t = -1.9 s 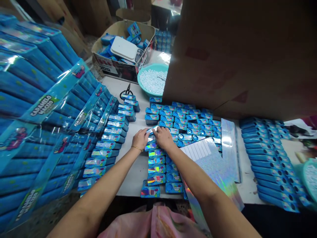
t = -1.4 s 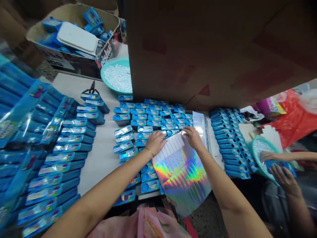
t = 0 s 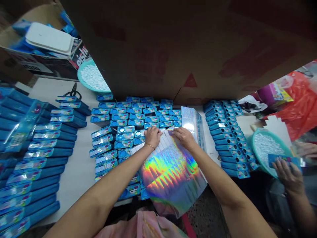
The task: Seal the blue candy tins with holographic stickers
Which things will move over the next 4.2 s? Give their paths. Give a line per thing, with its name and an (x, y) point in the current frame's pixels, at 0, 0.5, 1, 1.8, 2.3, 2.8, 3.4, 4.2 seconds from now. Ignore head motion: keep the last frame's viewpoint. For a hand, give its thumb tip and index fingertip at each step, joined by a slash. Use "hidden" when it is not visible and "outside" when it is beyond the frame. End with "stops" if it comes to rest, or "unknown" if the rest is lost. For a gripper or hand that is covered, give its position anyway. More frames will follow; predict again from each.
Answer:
holographic sticker sheet: (169, 172) (168, 173) (171, 176) (171, 176) (157, 175) (157, 175) (157, 175) (165, 174)
holographic sticker strip: hidden hidden (168, 135) (174, 136) (123, 131) (90, 122) (96, 121) (100, 117)
left hand: (162, 132)/(160, 134) (162, 133)/(160, 135) (167, 135)/(165, 134) (162, 132)/(162, 129) (118, 134)/(118, 129) (83, 122)/(80, 117) (92, 123)/(89, 120) (166, 134)/(163, 131)
right hand: (173, 135)/(171, 133) (170, 136)/(167, 132) (171, 132)/(170, 133) (178, 134)/(177, 136) (128, 126)/(130, 129) (98, 119)/(99, 122) (100, 119)/(102, 119) (174, 127)/(169, 123)

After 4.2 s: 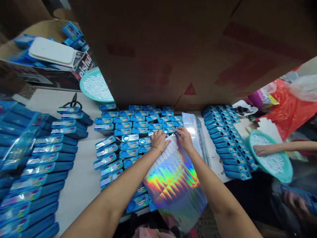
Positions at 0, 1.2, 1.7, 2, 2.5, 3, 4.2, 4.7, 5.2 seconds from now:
holographic sticker sheet: (174, 182) (181, 178) (181, 178) (180, 178) (171, 175) (171, 175) (171, 175) (171, 175) (165, 183)
holographic sticker strip: hidden hidden hidden (176, 134) (160, 135) (99, 131) (101, 124) (98, 123) (105, 121)
left hand: (171, 140)/(168, 138) (172, 137)/(171, 138) (172, 137)/(171, 138) (172, 137)/(171, 138) (152, 137)/(152, 134) (88, 133)/(86, 126) (90, 128)/(94, 122) unknown
right hand: (178, 133)/(173, 130) (176, 137)/(173, 133) (178, 140)/(173, 135) (181, 142)/(177, 141) (165, 131)/(165, 134) (108, 127)/(108, 130) (106, 124)/(105, 123) (106, 126)/(105, 124) (167, 130)/(165, 127)

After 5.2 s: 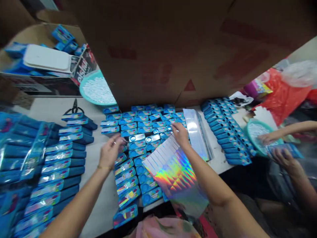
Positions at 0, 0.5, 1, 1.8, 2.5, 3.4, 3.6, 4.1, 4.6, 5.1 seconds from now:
holographic sticker sheet: (176, 175) (186, 175) (176, 165) (172, 186) (197, 173) (181, 164) (179, 166) (173, 169) stops
holographic sticker strip: hidden hidden hidden hidden hidden hidden (147, 162) (127, 147) (104, 128) (109, 119)
left hand: (121, 138)/(120, 135) (158, 169)/(151, 158) (151, 159)/(140, 147) (147, 190)/(153, 182) (153, 182)/(159, 178) (150, 160)/(151, 162) (144, 159)/(146, 162) (109, 153)/(119, 148) (95, 128)/(93, 125) (102, 120)/(99, 117)
right hand: (171, 126)/(169, 124) (185, 147)/(186, 144) unknown

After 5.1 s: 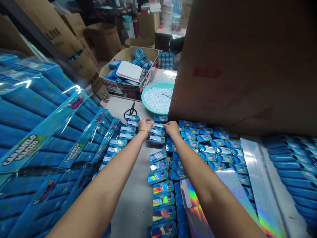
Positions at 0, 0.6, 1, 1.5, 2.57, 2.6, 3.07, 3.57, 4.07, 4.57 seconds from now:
holographic sticker sheet: (218, 206) (218, 206) (213, 211) (212, 213) (213, 203) stops
short row of blue candy tins: (158, 130) (158, 130) (158, 130) (158, 130) (158, 130) (158, 130) (158, 130) (158, 130) (159, 131) (149, 131)
holographic sticker strip: hidden hidden hidden (204, 181) (160, 126) (160, 125) (157, 118) (159, 119) hidden hidden
left hand: (153, 124)/(150, 121) (156, 124)/(156, 123) (189, 181)/(185, 180) (189, 175)/(186, 175) (155, 124)/(154, 127) (155, 122)/(154, 126) (152, 117)/(152, 119) (153, 118)/(153, 116) (167, 126)/(167, 119) (154, 127)/(155, 120)
right hand: (164, 126)/(164, 126) (178, 131)/(174, 127) (195, 180)/(190, 173) (209, 188)/(204, 186) (167, 124)/(167, 126) (166, 123)/(166, 125) (163, 117)/(163, 118) (165, 120)/(163, 118) (183, 137)/(178, 134) (174, 171)/(171, 162)

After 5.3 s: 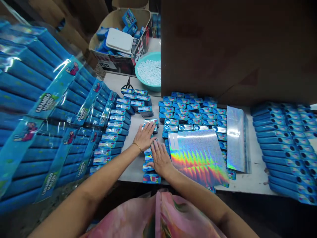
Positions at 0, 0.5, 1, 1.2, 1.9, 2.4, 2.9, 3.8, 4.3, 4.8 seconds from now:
holographic sticker sheet: (197, 157) (197, 157) (196, 154) (194, 154) (199, 156) (214, 156) (217, 163) (218, 165) stops
blue candy tin: (152, 178) (152, 178) (147, 171) (130, 163) stops
long row of blue candy tins: (151, 147) (133, 135) stops
holographic sticker strip: hidden hidden hidden hidden hidden hidden (195, 137) (170, 172) (172, 174) (173, 171)
left hand: (155, 137)/(156, 125) (135, 127)/(135, 117) (143, 175)/(150, 167) (135, 170)/(141, 160) (179, 136)/(176, 135) (195, 136)/(190, 135) (199, 137)/(193, 137) (160, 172)/(162, 166) (166, 178)/(163, 170) (168, 174)/(164, 167)
right hand: (147, 163)/(151, 145) (130, 147)/(134, 134) (185, 170)/(182, 159) (194, 150)/(191, 143) (183, 137)/(181, 133) (203, 141)/(199, 136) (206, 143)/(201, 139) (180, 182)/(179, 181) (179, 178)/(178, 178) (180, 176)/(180, 174)

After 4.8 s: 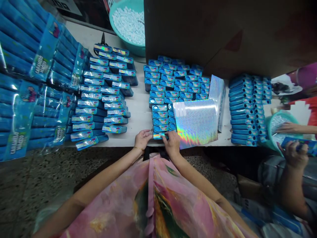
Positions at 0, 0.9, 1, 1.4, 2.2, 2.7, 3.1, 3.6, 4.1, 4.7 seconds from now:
holographic sticker strip: hidden hidden (185, 106) (196, 115) (159, 129) (158, 128) hidden hidden hidden (159, 128)
holographic sticker strip: hidden hidden hidden hidden hidden hidden hidden (189, 109) (188, 111) (155, 118)
left hand: (154, 135)/(149, 132) (182, 104)/(179, 104) (182, 103)/(179, 104) (183, 103)/(182, 103) (153, 128)/(148, 123) (150, 128)/(147, 123) (180, 109)/(179, 102) (186, 105)/(183, 105) (179, 107)/(180, 108) (150, 118)/(147, 114)
right hand: (165, 135)/(164, 135) (186, 105)/(183, 101) (186, 108)/(183, 103) (201, 114)/(199, 116) (165, 128)/(164, 130) (165, 130)/(163, 126) (193, 113)/(189, 109) (191, 111)/(188, 107) (195, 110)/(194, 113) (162, 117)/(162, 120)

